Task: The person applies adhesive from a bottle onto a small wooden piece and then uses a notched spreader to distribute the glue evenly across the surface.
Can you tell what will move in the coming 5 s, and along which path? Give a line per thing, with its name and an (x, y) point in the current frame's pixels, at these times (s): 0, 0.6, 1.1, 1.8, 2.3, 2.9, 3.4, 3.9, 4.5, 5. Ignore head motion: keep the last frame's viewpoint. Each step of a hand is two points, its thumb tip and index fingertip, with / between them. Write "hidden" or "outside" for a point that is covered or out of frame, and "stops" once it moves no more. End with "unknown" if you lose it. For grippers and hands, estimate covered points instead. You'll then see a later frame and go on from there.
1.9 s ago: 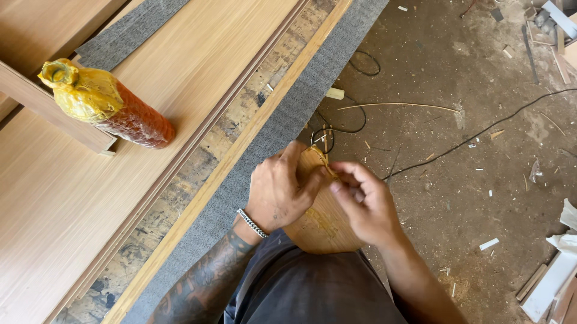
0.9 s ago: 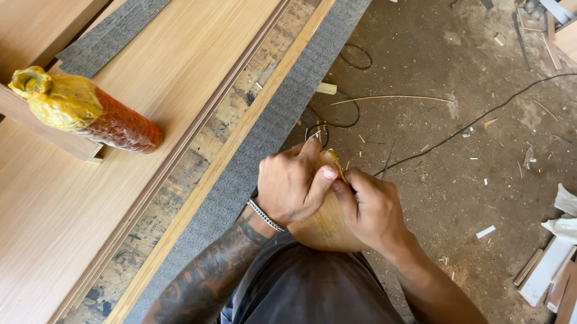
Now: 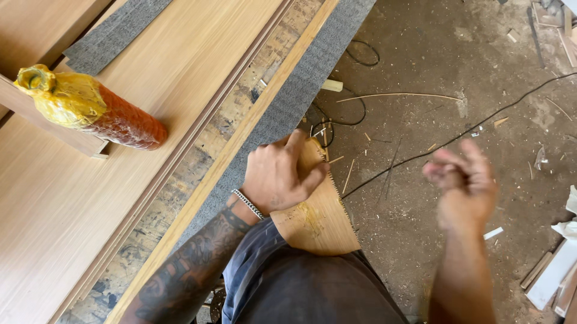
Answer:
wooden notched glue spreader: (316, 205) (326, 215) (327, 210) (327, 175) (343, 221) (379, 222) (383, 223) (388, 207) (396, 211) (360, 208)
left hand: (326, 164)/(298, 155) (346, 143)/(319, 173) (339, 159)/(333, 145) (313, 143)/(308, 159) (315, 177)/(294, 198) (333, 167)/(333, 158) (334, 141)/(315, 136) (336, 170)/(333, 174) (348, 185)/(335, 204) (357, 173)/(354, 163)
right hand: (451, 165)/(460, 142) (426, 174)/(406, 186) (423, 179)/(432, 174) (334, 180)/(341, 161) (329, 199)/(359, 207) (381, 195)/(395, 205) (380, 203)/(402, 220) (407, 210)/(401, 200) (425, 218)/(420, 204) (389, 204)/(383, 195)

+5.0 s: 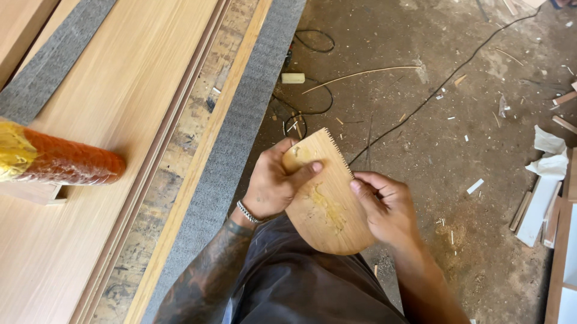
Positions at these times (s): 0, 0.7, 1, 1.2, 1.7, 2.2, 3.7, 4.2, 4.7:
wooden notched glue spreader: (328, 196) (317, 203) (308, 203) (311, 201) (312, 193) (301, 191) (291, 202) (298, 200) (288, 198)
left hand: (316, 163)/(312, 154) (303, 186)/(288, 184) (294, 182)/(282, 181) (300, 179)/(290, 180) (296, 174)/(285, 175) (262, 166)/(257, 181) (251, 170)/(258, 185) (268, 171)/(272, 174) (253, 165)/(259, 175)
right hand: (355, 185)/(349, 178) (359, 174)/(349, 181) (340, 184)/(339, 182) (341, 174)/(338, 178) (351, 151)/(338, 168) (389, 140)/(388, 143) (293, 192)/(304, 173) (303, 184)/(314, 171) (296, 193)/(308, 172)

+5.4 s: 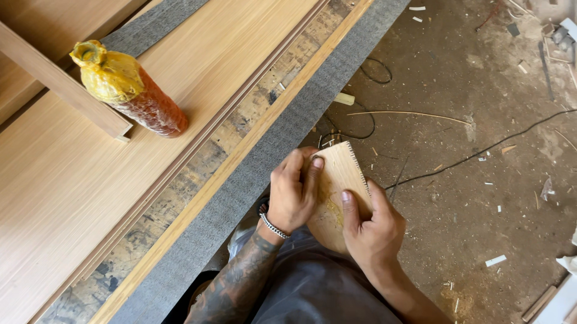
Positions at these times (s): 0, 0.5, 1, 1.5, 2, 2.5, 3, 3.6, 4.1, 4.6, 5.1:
wooden notched glue spreader: (339, 196) (327, 194) (350, 201) (384, 170) (340, 147) (336, 149) (324, 152) (319, 153) (316, 152) (341, 143) (352, 191)
left hand: (318, 159)/(318, 158) (302, 140)/(296, 169) (186, 107)/(208, 128) (332, 166)/(332, 150) (330, 143)/(308, 137) (334, 159)/(307, 155) (312, 145)/(292, 147) (310, 146)/(290, 148) (303, 144)/(285, 146) (292, 148)/(266, 145) (356, 182)/(344, 178)
right hand: (346, 195)/(364, 181) (328, 200)/(348, 186) (361, 195)/(375, 184) (406, 180)/(404, 166) (388, 183)/(384, 168) (377, 167)/(375, 164) (401, 167)/(411, 148) (422, 165)/(404, 170) (391, 167)/(385, 162) (390, 175)/(380, 173) (381, 171)/(372, 168)

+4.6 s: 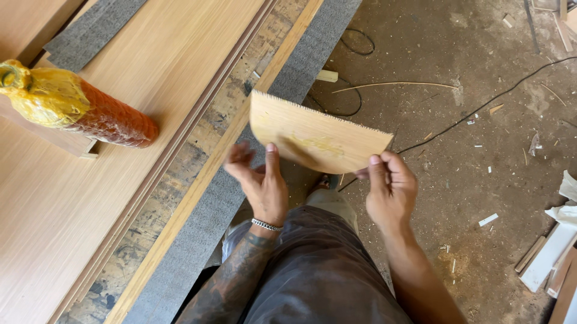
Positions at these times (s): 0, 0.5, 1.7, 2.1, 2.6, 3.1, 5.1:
wooden notched glue spreader: (319, 135) (335, 185) (339, 184) (331, 181) (320, 174) (332, 181) (251, 125)
amber glue bottle with yellow top: (79, 106) (79, 106) (79, 106) (79, 106) (79, 106) (79, 106) (159, 256)
left hand: (268, 146)/(240, 146) (338, 175)/(326, 172) (331, 170)/(320, 167) (313, 160)/(312, 167) (282, 131)/(283, 137) (297, 159)/(300, 164) (206, 254)/(110, 260)
right hand: (373, 162)/(363, 161) (362, 161)/(354, 159) (392, 132)/(376, 146) (351, 150)/(358, 136) (334, 171)/(332, 170) (341, 171)/(340, 165) (265, 123)/(246, 108)

